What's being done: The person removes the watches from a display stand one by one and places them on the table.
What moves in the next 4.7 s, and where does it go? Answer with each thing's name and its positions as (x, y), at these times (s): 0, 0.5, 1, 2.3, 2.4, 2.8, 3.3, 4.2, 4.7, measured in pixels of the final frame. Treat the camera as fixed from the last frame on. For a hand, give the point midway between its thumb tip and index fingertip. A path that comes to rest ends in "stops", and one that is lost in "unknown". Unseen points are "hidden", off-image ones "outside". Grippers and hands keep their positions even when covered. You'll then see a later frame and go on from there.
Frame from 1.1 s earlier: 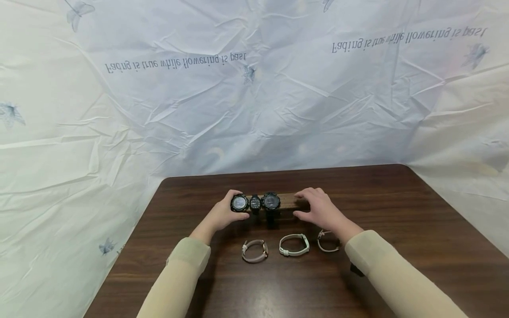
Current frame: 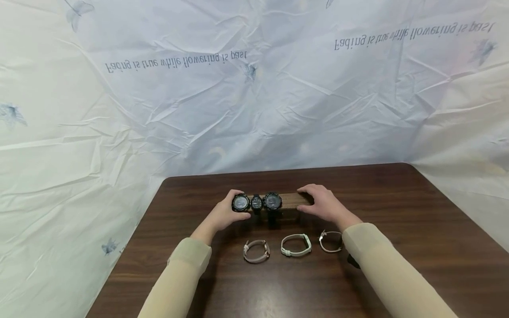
large black round sports watch: (241, 202) (241, 202) (240, 203) (241, 202) (241, 202) (240, 203) (236, 203) (230, 208) (230, 208)
left hand: (248, 205) (248, 205) (248, 205) (248, 204) (248, 204) (247, 204) (242, 205) (235, 210) (236, 210)

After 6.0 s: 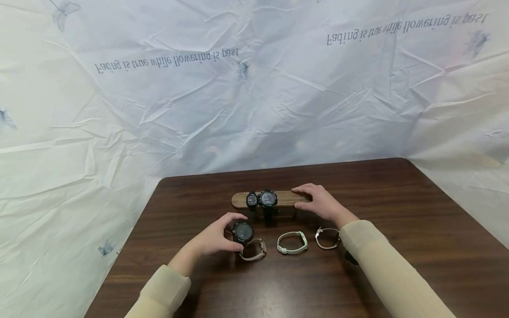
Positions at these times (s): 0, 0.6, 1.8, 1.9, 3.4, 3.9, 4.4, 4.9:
large black round sports watch: (242, 233) (247, 245) (252, 265) (252, 268) (260, 278) stops
left hand: (245, 234) (249, 247) (256, 270) (257, 273) (268, 280) (266, 275) (261, 258) (250, 233)

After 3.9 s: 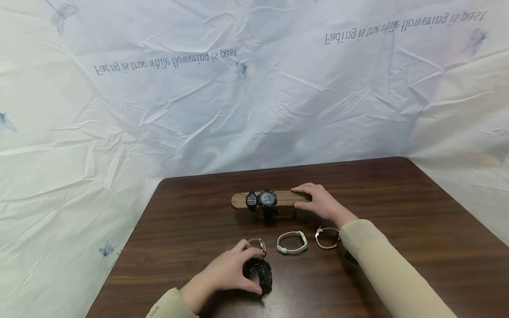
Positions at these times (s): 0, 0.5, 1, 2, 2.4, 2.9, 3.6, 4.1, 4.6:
left hand: (265, 275) (260, 257) (250, 233) (239, 208) (245, 206) (250, 201) (258, 202) stops

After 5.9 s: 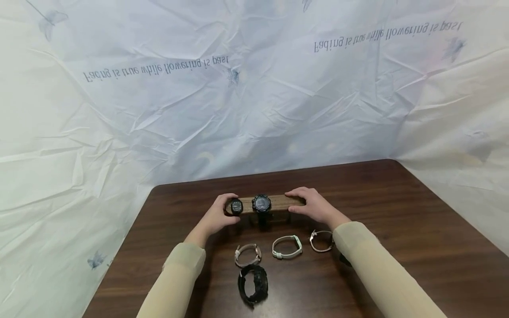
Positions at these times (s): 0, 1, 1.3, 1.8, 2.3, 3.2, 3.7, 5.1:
small black digital watch: (236, 207) (232, 207) (229, 208) (230, 215) (230, 221) (258, 231) (275, 244) (287, 259)
left hand: (239, 209) (234, 209) (231, 210) (233, 217) (235, 222) (264, 233) (280, 248) (295, 263)

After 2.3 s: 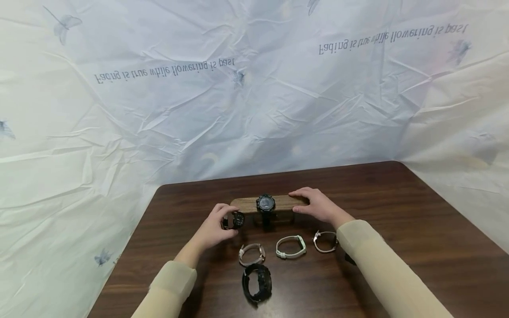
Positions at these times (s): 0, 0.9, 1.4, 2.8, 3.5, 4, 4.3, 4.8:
small black digital watch: (235, 220) (263, 231) (279, 243) (291, 258) (297, 264) (296, 267) (296, 269) (294, 275)
left hand: (239, 222) (268, 232) (284, 247) (299, 262) (305, 268) (304, 272) (303, 274) (303, 280)

